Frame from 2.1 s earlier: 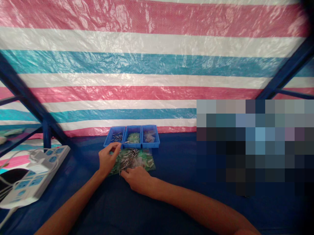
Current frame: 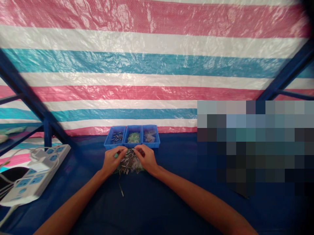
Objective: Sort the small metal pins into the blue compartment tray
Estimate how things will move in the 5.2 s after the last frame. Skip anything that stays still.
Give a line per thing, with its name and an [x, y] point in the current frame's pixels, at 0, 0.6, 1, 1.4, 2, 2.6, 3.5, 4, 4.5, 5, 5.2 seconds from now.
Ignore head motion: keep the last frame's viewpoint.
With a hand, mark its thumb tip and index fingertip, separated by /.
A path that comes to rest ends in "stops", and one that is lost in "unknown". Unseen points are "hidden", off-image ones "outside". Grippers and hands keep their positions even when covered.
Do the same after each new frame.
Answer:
thin silver metal pin: [131, 149] [131, 149] [131, 149] [132, 150] [129, 148] [130, 148] [130, 150] [132, 150] [124, 143] [117, 136] [120, 137]
left hand: [126, 151]/[127, 152] [127, 151]/[127, 150] [126, 151]/[127, 152] [127, 152]/[127, 152] [124, 150]/[126, 149] [124, 150]/[128, 144] [126, 151]/[126, 147] [127, 152]/[129, 151] [107, 133]/[109, 135] [119, 137]/[119, 135] [118, 139]/[120, 138]
right hand: [135, 151]/[134, 150] [136, 149]/[135, 150] [135, 152]/[134, 150] [136, 151]/[134, 152] [136, 151]/[132, 153] [138, 150]/[134, 151] [133, 156]/[131, 155] [137, 151]/[135, 151] [138, 150]/[134, 149] [135, 154]/[131, 153] [117, 194]/[127, 182]

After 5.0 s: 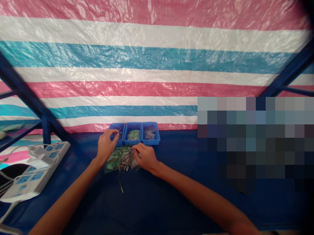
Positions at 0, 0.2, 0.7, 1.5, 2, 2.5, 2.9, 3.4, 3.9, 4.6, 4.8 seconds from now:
thin silver metal pin: [117, 133] [119, 134] [119, 137] [120, 139] [124, 139] [130, 146] [120, 138] stops
long metal pin with a thicker end: [121, 187] [121, 187] [120, 183] [129, 164] [130, 180] [130, 180] [130, 180] [126, 175] [123, 170] hidden hidden
left hand: [118, 134]/[119, 132] [118, 136]/[119, 135] [117, 140]/[119, 139] [118, 142]/[120, 140] [121, 139]/[123, 137] [126, 148]/[128, 146] [117, 141]/[117, 141] stops
right hand: [134, 151]/[131, 150] [117, 190]/[127, 178] [121, 190]/[125, 185] [132, 163]/[134, 162] [136, 147]/[136, 150] [135, 148]/[136, 149] [131, 163]/[134, 156] [125, 185]/[123, 182] [127, 176]/[126, 175] [130, 175]/[132, 152] [133, 177]/[139, 152]

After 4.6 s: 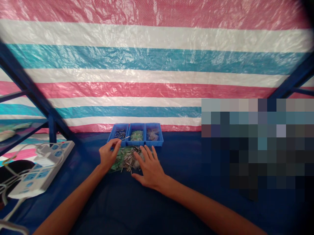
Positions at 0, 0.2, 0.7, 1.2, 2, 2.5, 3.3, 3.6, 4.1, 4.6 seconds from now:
thin silver metal pin: [125, 138] [125, 138] [126, 140] [127, 141] [133, 146] stops
left hand: [120, 143]/[120, 142] [120, 143]/[120, 142] [121, 144]/[121, 143] [123, 144]/[124, 144] [127, 147]/[128, 147] [127, 148]/[129, 148] [128, 149]/[129, 149] [129, 150]/[130, 147] [128, 149]/[130, 150] [129, 150]/[130, 147]
right hand: [133, 176]/[135, 153] [136, 178]/[142, 153] [135, 167]/[139, 150] [140, 149]/[143, 136] [139, 146]/[137, 146] [138, 148]/[137, 148] [139, 148]/[138, 149] stops

